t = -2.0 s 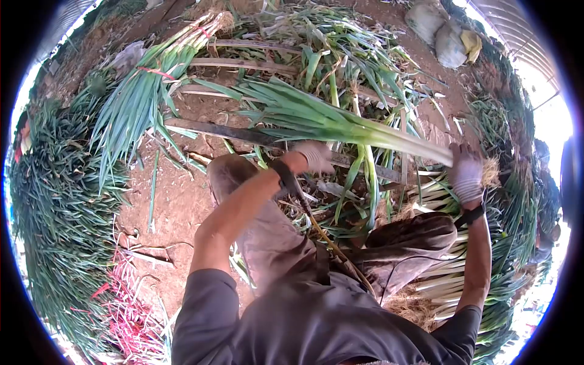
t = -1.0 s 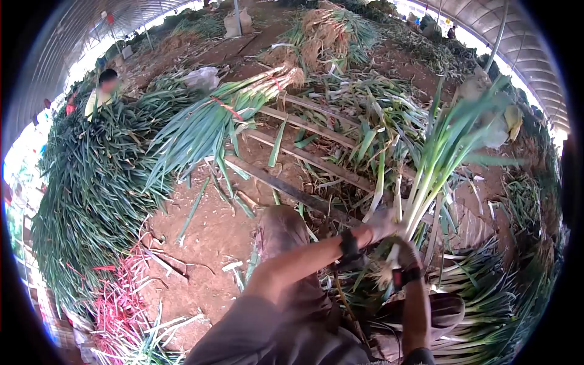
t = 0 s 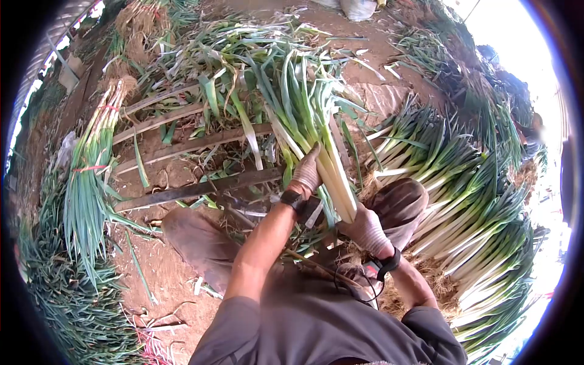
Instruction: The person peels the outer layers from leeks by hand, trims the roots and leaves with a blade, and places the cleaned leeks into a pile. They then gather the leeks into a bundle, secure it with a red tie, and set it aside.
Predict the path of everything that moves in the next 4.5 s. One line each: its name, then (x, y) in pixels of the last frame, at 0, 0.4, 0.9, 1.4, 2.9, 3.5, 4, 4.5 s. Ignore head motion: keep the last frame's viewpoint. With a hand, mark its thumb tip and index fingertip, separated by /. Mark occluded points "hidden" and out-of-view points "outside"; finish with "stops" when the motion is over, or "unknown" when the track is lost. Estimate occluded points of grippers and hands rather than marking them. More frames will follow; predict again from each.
bunch of peeled leeks: (321, 155) (298, 140) (340, 169) (526, 258) hidden hidden hidden hidden
single leek: (287, 144) hidden hidden hidden (290, 140) (264, 154) (310, 150) (280, 168)
yellow-green outer leek leaf: hidden hidden hidden hidden hidden (260, 169) (237, 134) (241, 138)
left hand: (317, 141)/(328, 145) (290, 156)/(300, 155) (276, 141)/(281, 144) (507, 175)/(498, 146) (277, 181)/(268, 172) (236, 124)/(238, 123) (207, 94)/(202, 92) (243, 106)/(241, 107)
right hand: (339, 225)/(351, 213) (345, 229)/(354, 204) (382, 219)/(369, 206) (491, 290)/(507, 292) (297, 160)/(306, 156) (293, 181)/(296, 179) (332, 189)/(335, 192) (306, 196)/(311, 194)

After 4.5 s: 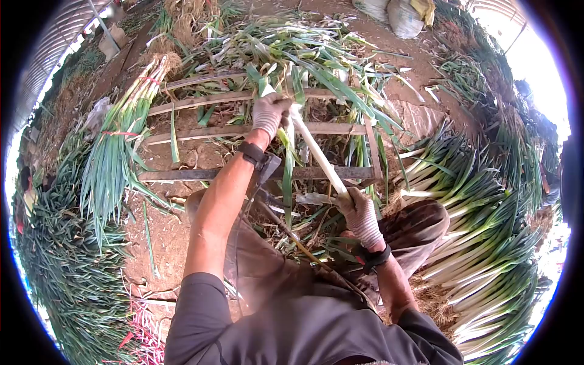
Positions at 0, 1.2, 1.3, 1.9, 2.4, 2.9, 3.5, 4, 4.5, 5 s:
single leek: (324, 164) (315, 139) (315, 142) (317, 143) (322, 149) (320, 159) (329, 165) (337, 162) (338, 150) (337, 149)
pale strip of leek skin: hidden hidden hidden (318, 164) (356, 148) (444, 131) hidden hidden hidden hidden
left hand: (291, 100)/(289, 101) (316, 176)/(314, 182) (316, 181)/(313, 186) (320, 186)/(317, 189) (301, 189)/(301, 194) (279, 199)/(276, 206) (300, 218)/(297, 222) (309, 227)/(312, 231) (307, 232)/(316, 248) (323, 216)/(330, 232)
right hand: (339, 198)/(343, 197) (308, 192)/(309, 186) (313, 190)/(311, 189) (318, 172)/(317, 179) (381, 157)/(378, 162) (458, 144)/(450, 143) (344, 152)/(333, 156) (350, 147)/(343, 144) (319, 156)/(315, 155) (297, 195)/(298, 192)

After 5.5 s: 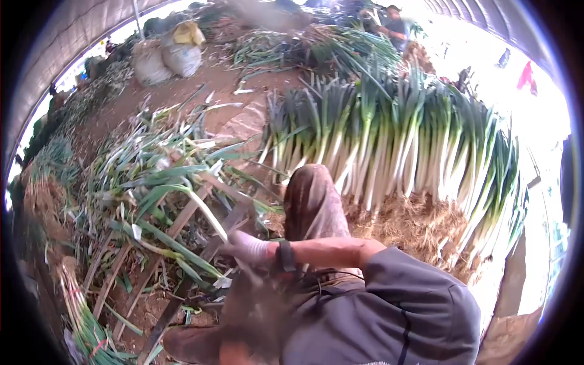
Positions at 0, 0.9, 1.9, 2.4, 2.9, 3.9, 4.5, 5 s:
single leek: (201, 205) (459, 97) hidden hidden hidden hidden hidden hidden
large bundle of unpeeled leeks: (89, 333) (89, 333) (89, 333) (89, 333) (89, 333) (93, 347) (94, 344) (126, 332)
red plastic tie: (98, 347) (98, 347) (98, 347) (98, 347) (98, 347) (99, 346) (96, 342) (120, 325)
yellow-green outer leek leaf: (166, 253) (166, 253) (166, 253) (166, 253) (147, 240) hidden hidden hidden
left hand: (249, 270)/(258, 275) (361, 111)/(344, 98) (150, 342)/(137, 340) (178, 301)/(169, 305) (178, 301)/(161, 296) (94, 344)/(91, 357) (88, 338)/(92, 339) (142, 313)/(142, 322)
right hand: (219, 248)/(222, 250) (460, 163)/(463, 157) (261, 303)/(258, 285) (187, 257)/(198, 237) (148, 228)/(149, 229) (189, 281)/(184, 269) stops

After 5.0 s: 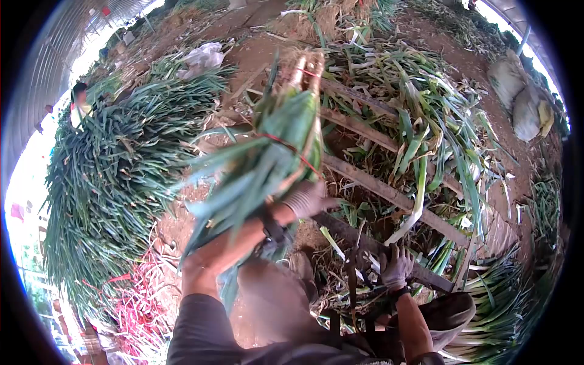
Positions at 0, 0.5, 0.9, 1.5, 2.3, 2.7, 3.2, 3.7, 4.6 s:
large bundle of unpeeled leeks: (278, 151) (329, 201) (308, 195) (327, 197) (340, 205) stops
long knife: hidden hidden hidden hidden (177, 275) (177, 275) (171, 269) (160, 285) (183, 309)
red plastic tie: (290, 149) (333, 207) (323, 214) stops
left hand: (334, 201)/(316, 195) (343, 299)/(339, 269) (260, 219)/(257, 193) (295, 253)/(286, 247) (240, 305)/(233, 303) (223, 295)/(214, 294) (199, 280)/(198, 280) (179, 299)/(176, 299) (202, 328)/(198, 323)
right hand: (384, 255)/(394, 244) (394, 252)/(401, 243) (360, 225)/(360, 216) (354, 236)/(334, 226) (381, 283)/(374, 281) (377, 302)/(374, 301) (369, 294)/(367, 295) (362, 295)/(360, 297) (397, 322)/(391, 330)

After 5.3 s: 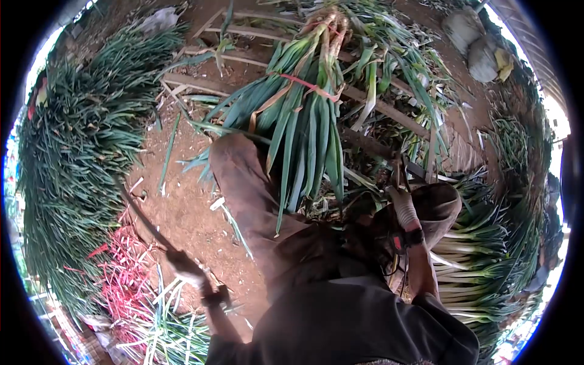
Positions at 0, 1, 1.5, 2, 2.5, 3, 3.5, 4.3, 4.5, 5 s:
long knife: (148, 224) (382, 154) (372, 157) (370, 160) (366, 136) (392, 137) (373, 146) (454, 119) (404, 79) (356, 57)
red plastic tie: (308, 86) (317, 94) (316, 92) (318, 95) (316, 94) (315, 92) (318, 93) (132, 4) outside (309, 18)
red plastic tie: (324, 27) (324, 27) (324, 27) (324, 27) (324, 27) (324, 27) (324, 27) (324, 27) (324, 27) (333, 39)
left hand: (180, 251)/(171, 250) (309, 90)/(309, 84) (314, 88)/(309, 83) (316, 87)/(308, 85) (312, 97)/(305, 94) (308, 82)/(302, 83) (314, 92)/(305, 89) unknown
right hand: (390, 187)/(391, 188) (393, 228)/(388, 237) (382, 227)/(378, 237) (385, 235)/(381, 245) (374, 196)/(371, 210) (401, 213)/(397, 226) (381, 214)/(379, 228) (434, 181)/(428, 190) (393, 123)/(386, 130) (348, 92)/(346, 99)

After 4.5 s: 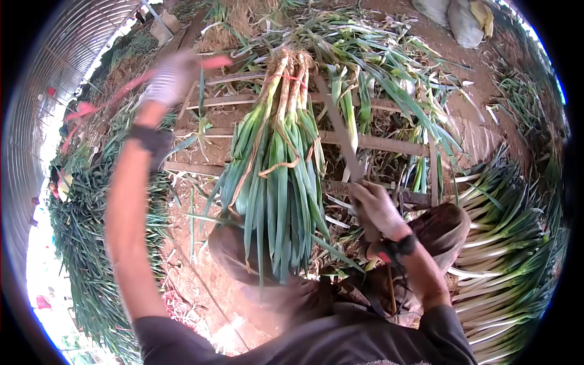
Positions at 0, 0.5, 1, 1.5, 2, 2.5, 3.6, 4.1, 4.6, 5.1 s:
long knife: (345, 141) (310, 120) (293, 110) (371, 137) (322, 157) (336, 173) (195, 288) hidden hidden hidden
red plastic tie: (128, 89) (264, 72) (211, 115) (87, 180) (233, 313) (129, 344) hidden hidden hidden hidden
red plastic tie: (290, 78) (296, 84) (274, 76) (67, 186) (249, 310) (122, 343) hidden hidden hidden hidden
left hand: (188, 64)/(186, 62) (288, 75)/(287, 75) (267, 80)/(264, 82) (70, 205)/(70, 205) (258, 324)/(258, 323) (143, 350)/(142, 346) (196, 287)/(191, 287) (269, 160)/(241, 133) (239, 146)/(223, 133) (298, 132)/(274, 126)
right hand: (355, 187)/(350, 195) (312, 155)/(314, 162) (293, 138)/(292, 148) (364, 173)/(364, 181) (330, 190)/(331, 195) (337, 197)/(336, 195) (256, 260)/(264, 235) (271, 166)/(307, 143) (307, 160)/(330, 142) (315, 155)/(311, 157)

